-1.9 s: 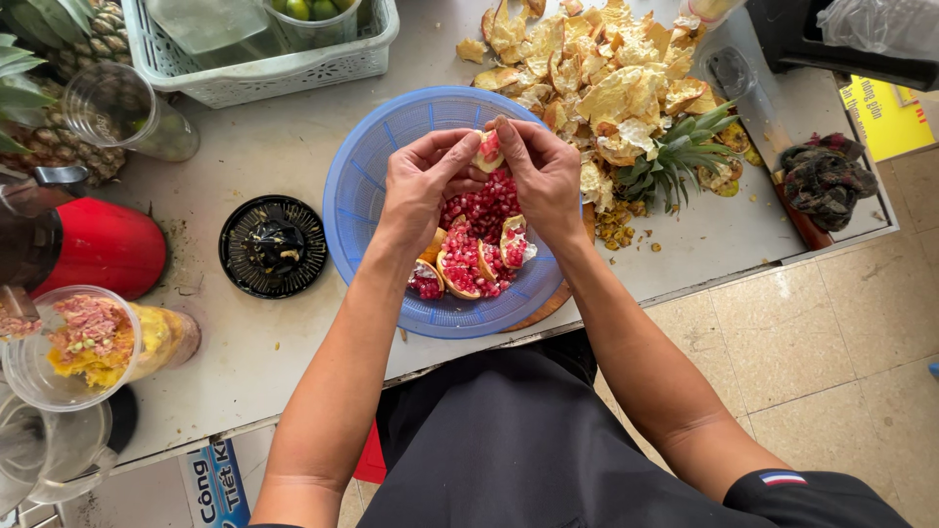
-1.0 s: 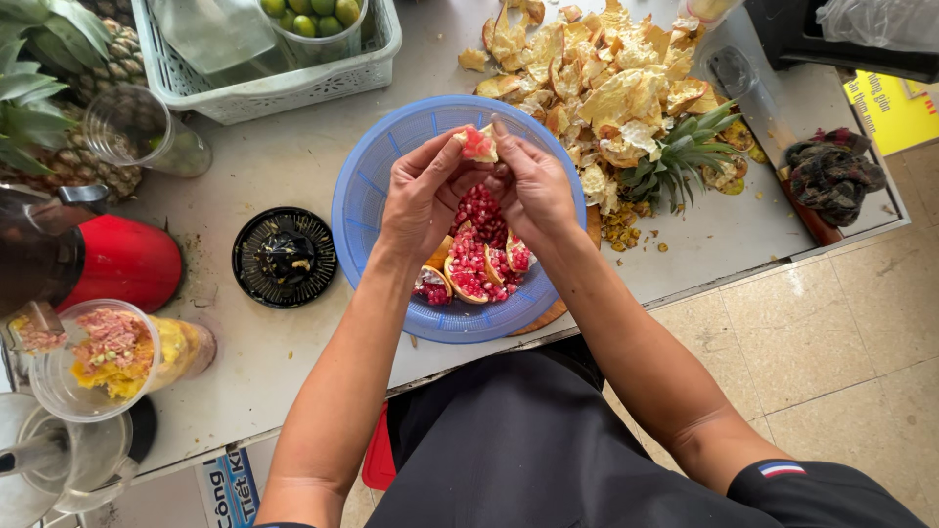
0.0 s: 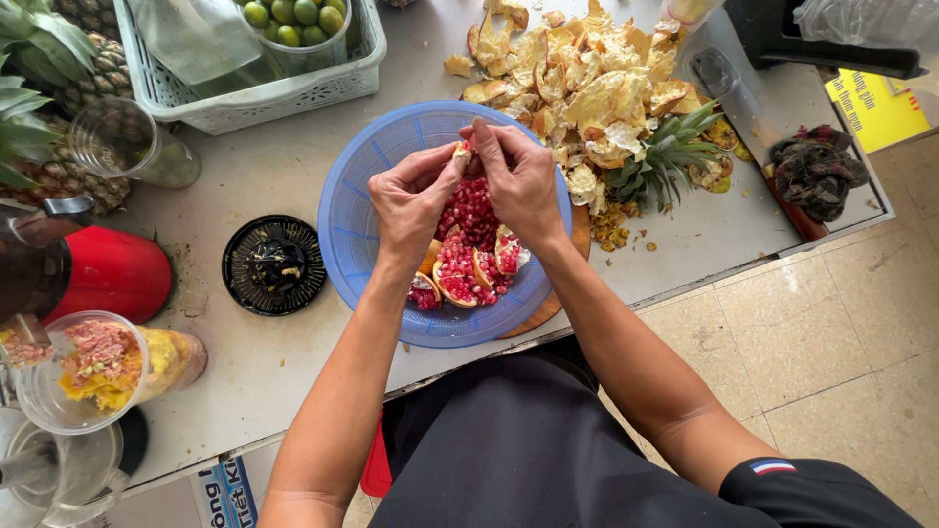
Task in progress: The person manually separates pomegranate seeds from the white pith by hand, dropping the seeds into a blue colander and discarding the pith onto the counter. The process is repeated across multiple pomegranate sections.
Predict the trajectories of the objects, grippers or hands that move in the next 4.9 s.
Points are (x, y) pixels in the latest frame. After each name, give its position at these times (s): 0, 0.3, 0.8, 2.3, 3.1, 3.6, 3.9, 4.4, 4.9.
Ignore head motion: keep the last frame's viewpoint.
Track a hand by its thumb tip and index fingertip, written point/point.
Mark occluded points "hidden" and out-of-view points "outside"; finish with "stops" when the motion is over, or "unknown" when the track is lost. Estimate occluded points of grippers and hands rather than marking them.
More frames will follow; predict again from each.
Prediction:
small pomegranate piece with white pith: (462, 151) (454, 150) (450, 150) (439, 148) (460, 150) (464, 155) (455, 151) (462, 153) (453, 152)
left hand: (458, 163)/(454, 143) (446, 157)/(446, 139) (432, 152)/(438, 133) (429, 146)/(426, 133) (454, 160)/(454, 139) (454, 162)/(456, 143) (450, 159)/(449, 133) (444, 152)/(453, 142) (451, 160)/(446, 141)
right hand: (477, 131)/(463, 138) (494, 130)/(468, 127) (473, 144)/(462, 143) (448, 165)/(454, 162) (467, 144)/(466, 136) (473, 142)/(466, 142) (479, 160)/(471, 145) (478, 152)/(469, 140) (467, 161)/(465, 146)

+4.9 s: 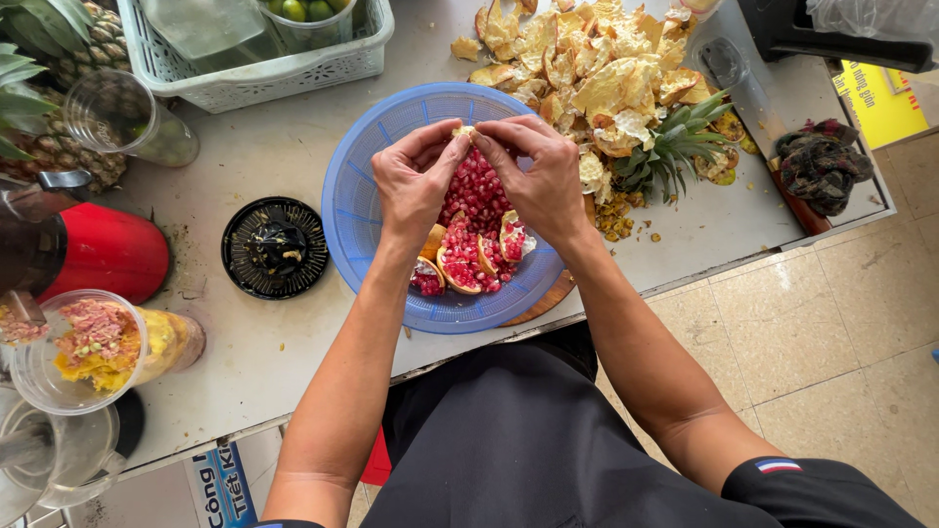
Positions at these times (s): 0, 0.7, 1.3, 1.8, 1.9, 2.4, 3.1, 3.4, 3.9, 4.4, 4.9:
left hand: (463, 141)/(457, 122) (459, 144)/(457, 124) (469, 145)/(466, 124) (469, 143)/(466, 122) (470, 144)/(467, 123) (473, 146)/(470, 123) (472, 146)/(471, 121) (462, 134)/(459, 107) (551, 54)/(541, 13) (417, 106)/(414, 90) (408, 173)/(410, 165)
right hand: (480, 142)/(478, 127) (490, 140)/(480, 128) (487, 143)/(483, 124) (495, 149)/(487, 127) (497, 147)/(487, 127) (497, 146)/(489, 129) (504, 131)/(499, 139) (516, 123)/(507, 132) (548, 112)/(547, 97) (416, 199)/(412, 174) (431, 185)/(420, 166)

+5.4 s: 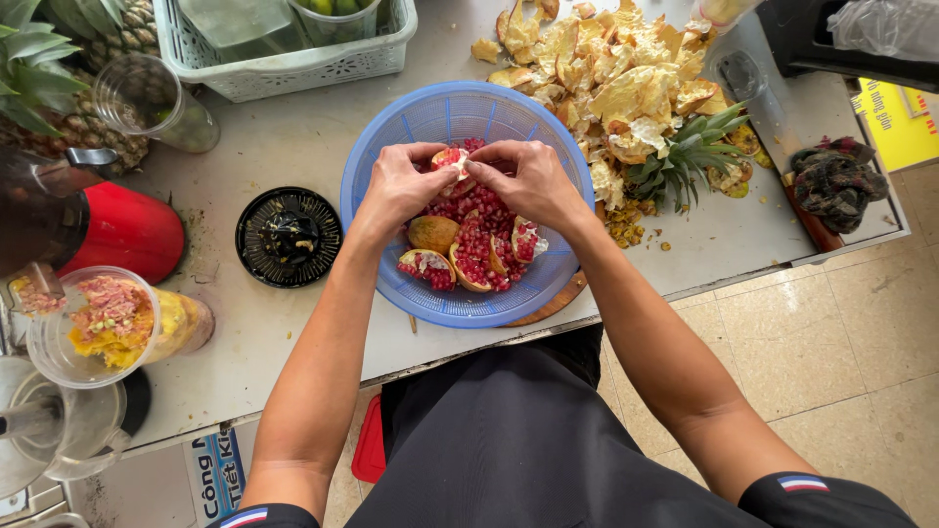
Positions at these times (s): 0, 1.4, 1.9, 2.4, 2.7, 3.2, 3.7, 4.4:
large pomegranate section with yellow rind: (453, 167) (454, 146) (452, 142) (459, 144) (453, 144) (463, 159) (469, 139) (450, 145)
left hand: (456, 169)/(444, 149) (462, 161)/(449, 121) (462, 153)/(449, 111) (467, 155)/(457, 115) (446, 138)/(442, 114) (449, 135)/(465, 140) (442, 133)/(464, 121) (398, 99)/(438, 132)
right hand: (473, 168)/(473, 159) (475, 164)/(474, 150) (482, 162)/(476, 143) (485, 161)/(479, 143) (488, 157)/(479, 127) (482, 150)/(475, 134) (489, 136)/(484, 121) (476, 125)/(456, 148)

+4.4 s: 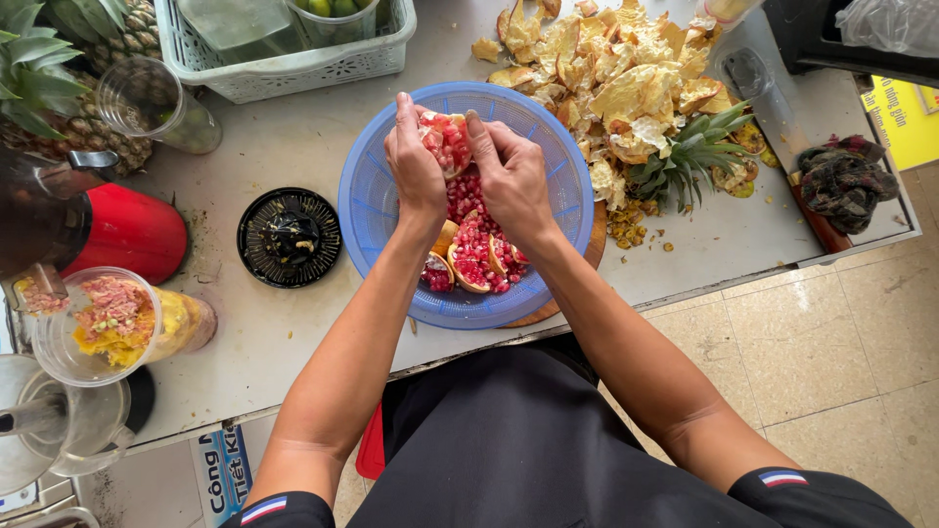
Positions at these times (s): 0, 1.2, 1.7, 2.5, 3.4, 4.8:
large pomegranate section with yellow rind: (446, 142) (481, 149) (489, 138) (486, 128) (483, 116) (472, 172)
left hand: (394, 97)/(435, 130) (472, 125)/(474, 124) (477, 147)/(477, 125) (477, 149)/(476, 121) (467, 135)/(468, 109) (468, 131)/(465, 112)
right hand: (471, 122)/(452, 145) (485, 137)/(485, 111) (502, 129)/(500, 105) (490, 129)/(489, 98) (494, 142)/(499, 83) (489, 133)/(483, 131)

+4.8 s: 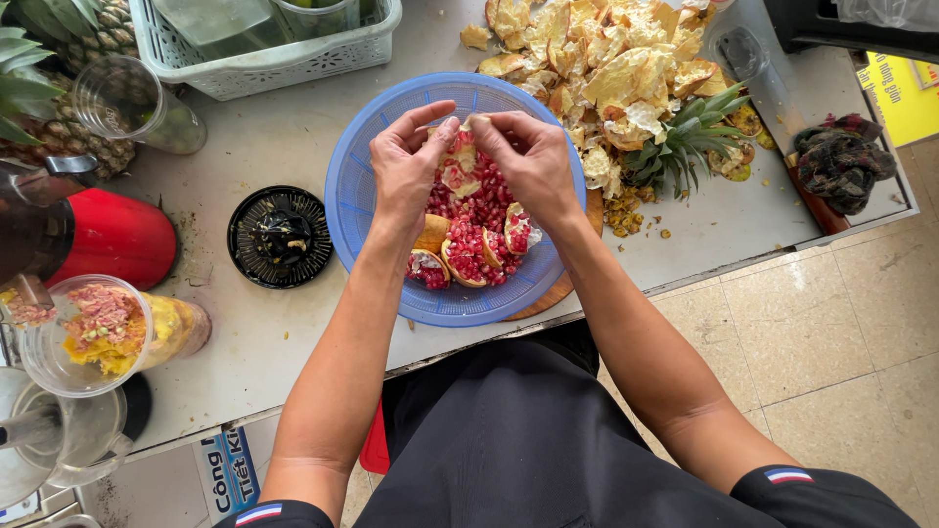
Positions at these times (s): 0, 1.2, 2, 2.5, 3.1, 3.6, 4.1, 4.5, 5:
large pomegranate section with yellow rind: (461, 166) (463, 204) (419, 142) (433, 140) (433, 146) (440, 145) (438, 136) (475, 115) (473, 130)
left hand: (455, 124)/(452, 105) (447, 124)/(449, 111) (368, 93)/(414, 113) (408, 94)/(440, 133) (418, 102)/(439, 125) (433, 100)/(432, 152) (380, 93)/(428, 120) (471, 136)/(458, 88) (464, 146)/(461, 109)
right hand: (477, 126)/(471, 123) (456, 226)/(454, 180) (461, 141)/(472, 138) (540, 74)/(544, 51) (453, 153)/(450, 136) (458, 144)/(459, 131) (477, 141)/(471, 114) (500, 119)/(505, 89) (497, 110)/(498, 102)

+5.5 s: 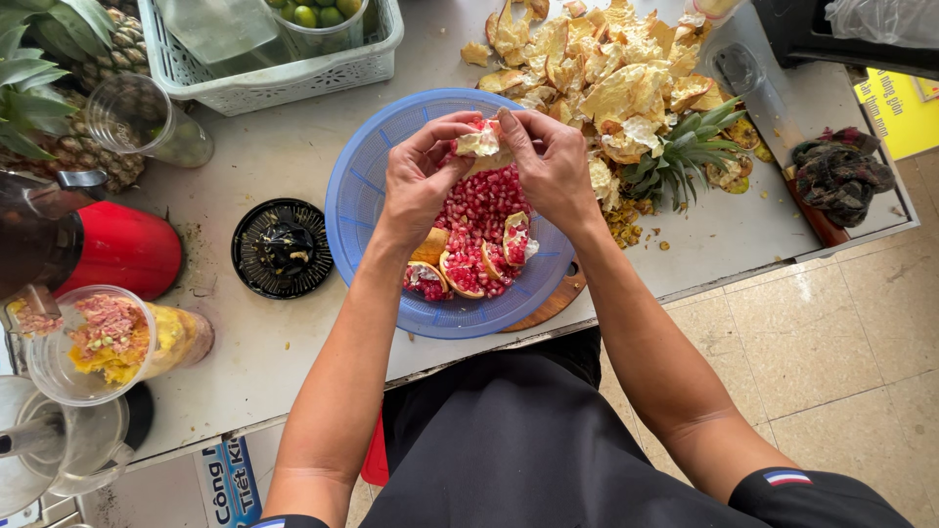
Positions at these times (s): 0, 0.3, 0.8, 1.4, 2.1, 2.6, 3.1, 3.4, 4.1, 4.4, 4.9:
large pomegranate section with yellow rind: (480, 144) (474, 142) (458, 134) (471, 122) (479, 138) (469, 131) (474, 133) (458, 134) (457, 131) (466, 133) (456, 146)
left hand: (472, 156)/(476, 134) (464, 147)/(465, 118) (442, 131)/(427, 85) (457, 131)/(455, 97) (461, 139)/(453, 99) (470, 142)/(473, 121) (471, 146)/(472, 119) (472, 141)/(465, 119) (469, 141)/(458, 117) (471, 142)/(466, 119) (447, 133)/(462, 115)
right hand: (504, 120)/(492, 124) (501, 126)/(489, 108) (495, 141)/(491, 117) (493, 145)/(495, 111) (507, 126)/(487, 136) (490, 134)/(485, 126) (501, 121)/(482, 131) (486, 135)/(476, 112) (479, 142)/(479, 127) (490, 132)/(484, 140) (566, 83)/(550, 92)

